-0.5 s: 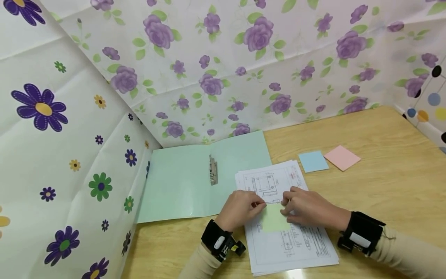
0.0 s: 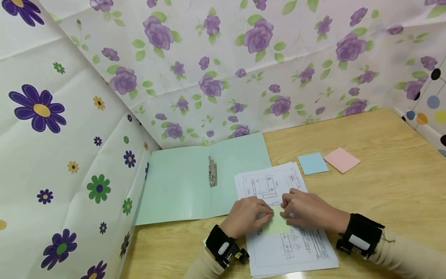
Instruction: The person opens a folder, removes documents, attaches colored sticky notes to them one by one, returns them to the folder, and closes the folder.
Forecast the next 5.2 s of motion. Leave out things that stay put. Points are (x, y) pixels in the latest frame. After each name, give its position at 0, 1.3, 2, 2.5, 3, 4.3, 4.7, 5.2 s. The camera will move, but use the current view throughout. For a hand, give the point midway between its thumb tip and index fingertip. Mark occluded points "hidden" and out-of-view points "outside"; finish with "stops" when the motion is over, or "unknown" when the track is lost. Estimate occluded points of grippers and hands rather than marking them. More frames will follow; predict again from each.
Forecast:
blue sticky note pad: (313, 163) (313, 163) (313, 163) (313, 163) (313, 163) (310, 165) (312, 160) (313, 150)
left hand: (269, 214) (251, 200) stops
right hand: (279, 219) (280, 208) (289, 190) (331, 159) (322, 159) (306, 167) (308, 162) (310, 150)

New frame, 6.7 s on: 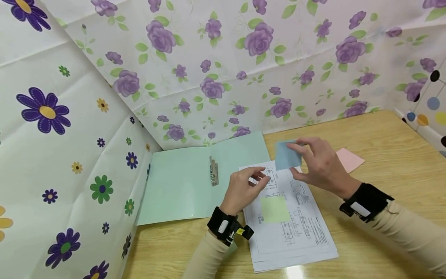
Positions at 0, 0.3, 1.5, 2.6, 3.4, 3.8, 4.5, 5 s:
blue sticky note pad: (288, 155) (277, 165) (273, 175) (277, 183) (275, 173) (274, 174) (270, 181) (272, 185)
left hand: (263, 173) (267, 173) (259, 180) (264, 181) (260, 176) (259, 180) (255, 183) (259, 185)
right hand: (286, 155) (275, 166) (281, 159) (279, 180) (279, 171) (276, 171) (273, 173) (274, 183)

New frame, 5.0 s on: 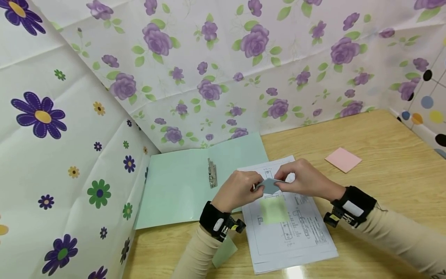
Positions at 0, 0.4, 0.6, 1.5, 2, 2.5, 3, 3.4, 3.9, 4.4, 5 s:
blue sticky note pad: (270, 186) (271, 181) (272, 176) (277, 160) (272, 164) (273, 164) (264, 158) (263, 159) (268, 163) (269, 166) (272, 168)
left hand: (257, 186) (259, 181) (260, 176) (259, 167) (263, 168) (260, 173) (251, 169) (251, 169) (261, 173) (266, 174) (266, 177)
right hand: (272, 183) (273, 178) (277, 173) (285, 160) (281, 162) (281, 162) (281, 153) (279, 154) (271, 157) (270, 159) (269, 161)

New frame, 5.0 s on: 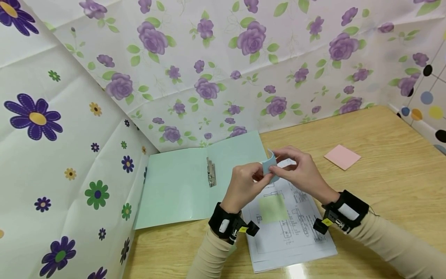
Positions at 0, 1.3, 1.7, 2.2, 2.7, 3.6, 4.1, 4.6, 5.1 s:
blue sticky note pad: (270, 167) (258, 161) (265, 162) (270, 165) (269, 166) (261, 165) (250, 159) (248, 157) (253, 156)
single blue sticky note: hidden hidden hidden hidden hidden (277, 160) (257, 159) (255, 159) (261, 159)
left hand: (264, 176) (253, 171) (260, 173) (266, 177) (264, 178) (257, 174) (245, 168) (243, 165) (249, 166)
right hand: (267, 160) (276, 152) (268, 156) (266, 161) (269, 159) (283, 152) (283, 152) (278, 154) (271, 156)

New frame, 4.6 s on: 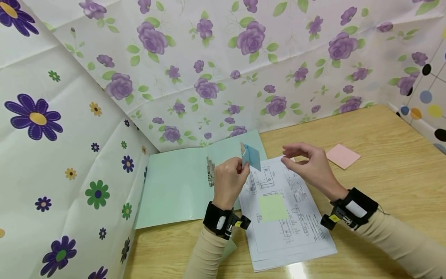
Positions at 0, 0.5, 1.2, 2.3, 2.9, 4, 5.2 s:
blue sticky note pad: (247, 157) (253, 156) (268, 160) (262, 161) (259, 161) (234, 158) (241, 188)
single blue sticky note: (254, 158) (261, 158) (277, 163) (283, 160) (282, 158) (298, 150) (292, 154)
left hand: (242, 164) (249, 165) (264, 172) (254, 169) (251, 171) (230, 171) (228, 196)
right hand: (278, 154) (271, 156) (270, 159) (275, 159) (277, 157) (293, 150) (287, 152)

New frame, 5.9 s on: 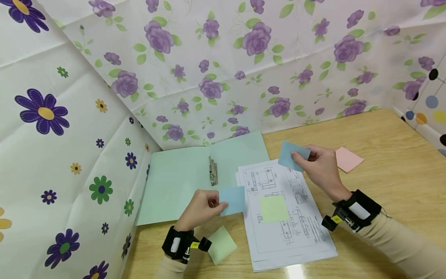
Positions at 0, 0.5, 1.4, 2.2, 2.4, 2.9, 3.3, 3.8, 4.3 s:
blue sticky note pad: (232, 201) (225, 215) (222, 234) stops
left hand: (219, 206) (212, 219) (210, 235) (210, 239) (210, 238) (212, 227) (219, 219) (222, 212) (232, 195)

